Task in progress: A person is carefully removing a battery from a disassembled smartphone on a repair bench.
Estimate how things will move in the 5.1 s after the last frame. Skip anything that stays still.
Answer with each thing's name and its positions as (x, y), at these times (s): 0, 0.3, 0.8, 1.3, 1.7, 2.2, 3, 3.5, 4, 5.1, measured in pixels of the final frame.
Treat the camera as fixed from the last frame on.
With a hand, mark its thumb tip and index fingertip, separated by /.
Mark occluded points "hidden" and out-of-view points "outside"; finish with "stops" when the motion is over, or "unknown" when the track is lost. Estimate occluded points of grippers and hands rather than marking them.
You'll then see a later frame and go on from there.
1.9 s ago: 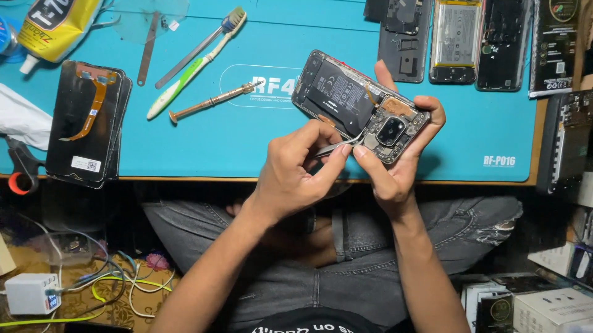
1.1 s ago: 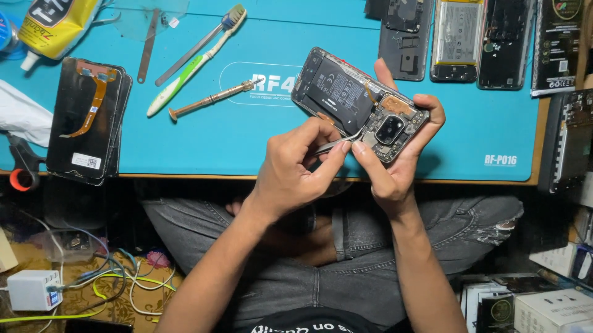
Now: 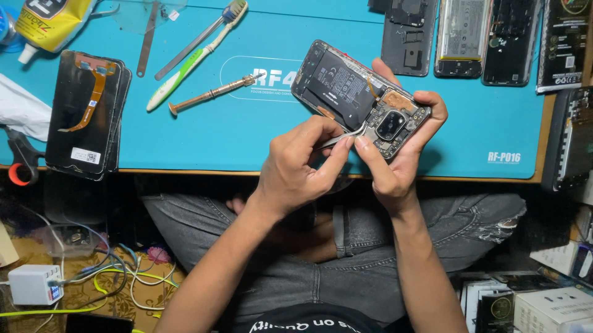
opened smartphone with oval camera module: (361, 101) (361, 100) (360, 100) (360, 100) (358, 99) (358, 99) (334, 114) (342, 134) (352, 144) (345, 140)
black phone battery: (340, 86) (340, 86) (340, 86) (339, 86) (337, 85) (337, 85) (316, 122) (336, 152) (349, 163) (342, 159)
curved metal tweezers: (335, 140) (334, 140) (336, 141) (333, 142) (327, 141) (327, 142) (232, 98) (227, 107) stops
left hand: (345, 144)/(338, 138) (343, 145)/(339, 135) (344, 145)/(341, 135) (343, 145)/(338, 141) (341, 144)/(335, 142) (343, 144)/(335, 142) (247, 106)/(244, 90) (315, 145)/(310, 118) (331, 122)/(322, 107) (326, 132)/(329, 115)
right hand: (363, 147)/(413, 94) (363, 145)/(412, 93) (361, 144)/(412, 94) (361, 147)/(411, 96) (362, 145)/(410, 93) (357, 145)/(409, 95) (363, 139)/(384, 67) (378, 125)/(372, 79) (349, 137)/(382, 69) (346, 136)/(376, 68)

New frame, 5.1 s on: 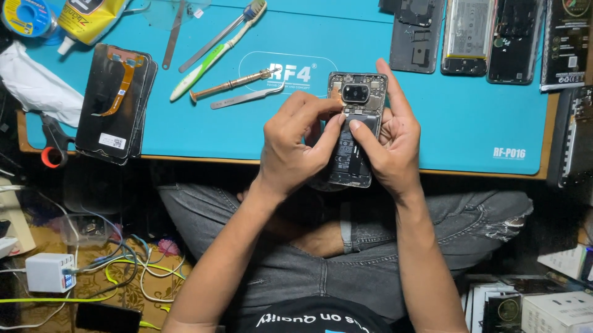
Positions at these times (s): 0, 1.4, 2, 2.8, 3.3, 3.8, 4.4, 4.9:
opened smartphone with oval camera module: (355, 130) (381, 104) (379, 103) (364, 118) (355, 130) (390, 131) (378, 126) (379, 123)
black phone battery: (352, 150) (371, 118) (364, 121) (356, 139) (349, 149) (387, 154) (376, 147) (375, 143)
left hand: (337, 122)/(340, 104) (374, 109)/(379, 93) (364, 103)/(363, 82) (364, 112)/(370, 101) (350, 117)/(352, 106) (362, 151)/(369, 125) (355, 144)/(354, 117) (349, 143)/(354, 114)
right hand: (356, 128)/(384, 64) (368, 127)/(417, 66) (368, 130)/(421, 63) (369, 136)/(401, 62) (367, 143)/(386, 64) (398, 130)/(401, 59) (376, 129)/(403, 60) (374, 127)/(408, 59)

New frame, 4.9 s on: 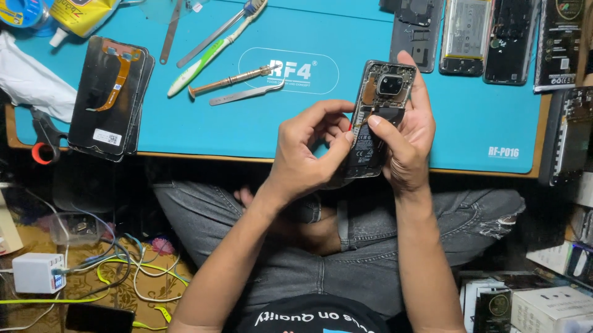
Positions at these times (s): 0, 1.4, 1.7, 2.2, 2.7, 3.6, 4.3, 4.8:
opened smartphone with oval camera module: (378, 119) (374, 123) (373, 123) (367, 114) (367, 106) (398, 96) (411, 91) (411, 88)
black phone battery: (373, 140) (369, 143) (368, 143) (362, 132) (362, 124) (387, 115) (399, 108) (399, 106)
left hand: (349, 139)/(355, 110) (348, 134)/(351, 120) (347, 134)/(351, 119) (353, 130)/(345, 95) (344, 118)/(338, 85) (410, 166)/(391, 154) (405, 144)/(394, 144) (398, 141)/(392, 133)
right hand: (374, 124)/(406, 57) (364, 127)/(402, 59) (364, 127)/(402, 58) (393, 114)/(393, 54) (404, 76)/(387, 31) (450, 84)/(396, 44) (469, 102)/(391, 56) (462, 107)/(372, 84)

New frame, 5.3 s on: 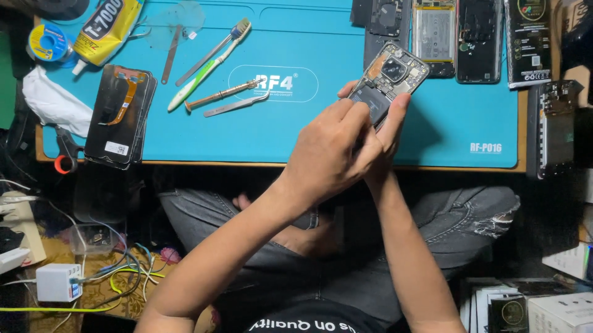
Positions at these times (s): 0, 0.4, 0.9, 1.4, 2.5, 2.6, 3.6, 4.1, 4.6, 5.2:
opened smartphone with oval camera module: (382, 90) (380, 91) (380, 102) (380, 105) (367, 116) (366, 117) (360, 121) (360, 121) (355, 121) (345, 114)
black phone battery: (369, 105) (356, 111) (321, 103) (279, 112) (290, 110) (284, 93) stops
left hand: (369, 130)/(361, 133) (366, 116)/(352, 110) (321, 97)/(326, 81) (288, 117)/(282, 95) (304, 119)/(289, 90) (312, 114)/(307, 98) (355, 106)/(354, 101) (354, 102)/(351, 95) (353, 100)/(325, 71) (295, 124)/(273, 110)
right hand: (427, 91)/(352, 86) (383, 108)/(380, 82) (423, 88)/(380, 63) (432, 81)/(349, 83) (410, 88)/(347, 69) (413, 80)/(334, 102) (401, 88)/(363, 86) (398, 87)/(361, 78) (391, 89)/(358, 90) (382, 78)/(334, 96)

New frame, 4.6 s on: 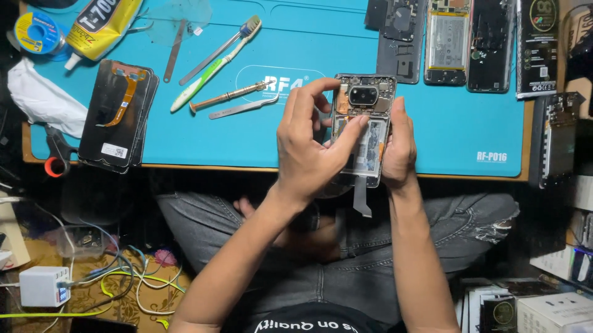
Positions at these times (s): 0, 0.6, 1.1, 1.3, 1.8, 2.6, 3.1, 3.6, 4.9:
opened smartphone with oval camera module: (361, 130) (358, 125) (361, 119) (361, 120) (322, 97) (325, 55) (344, 74) (496, 137) (535, 156)
black phone battery: (304, 114) (304, 114) (268, 145) (272, 145) (191, 159) (189, 148) (210, 145) (398, 152) (423, 149)
left hand: (365, 113)/(337, 82) (300, 134)/(277, 119) (311, 150)/(273, 120) (305, 148)/(282, 120) (241, 139)/(236, 118) (236, 139)/(234, 116) (233, 140)/(232, 118) (341, 148)/(336, 121) (344, 150)/(339, 126)
right hand: (401, 100)/(365, 98) (397, 91)/(344, 108) (403, 92)/(368, 127) (405, 94)/(365, 123) (338, 46)/(329, 98) (337, 34)/(355, 15) (360, 78)/(372, 35) (525, 138)/(548, 110) (508, 162)/outside

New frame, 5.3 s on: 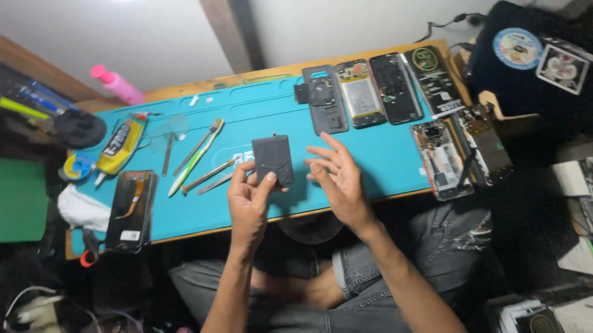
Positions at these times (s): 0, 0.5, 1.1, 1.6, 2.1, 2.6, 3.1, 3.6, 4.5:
black phone battery: (272, 162) (274, 163) (275, 169) (275, 178) (291, 193) (310, 211) (287, 165) (284, 179) (322, 295)
left hand: (274, 174)/(266, 161) (267, 171)/(262, 164) (265, 171)/(262, 171) (239, 166)/(249, 163) (247, 171)/(251, 164) (250, 173)/(254, 165) (274, 167)/(276, 164) (271, 176)/(273, 179) (235, 172)/(259, 157)
right hand: (313, 166)/(322, 135) (280, 167)/(278, 156) (281, 169)/(279, 161) (284, 177)/(274, 168) (292, 264)/(273, 236) (323, 182)/(267, 196) (293, 162)/(292, 156) (295, 171)/(292, 172) (331, 301)/(326, 268)

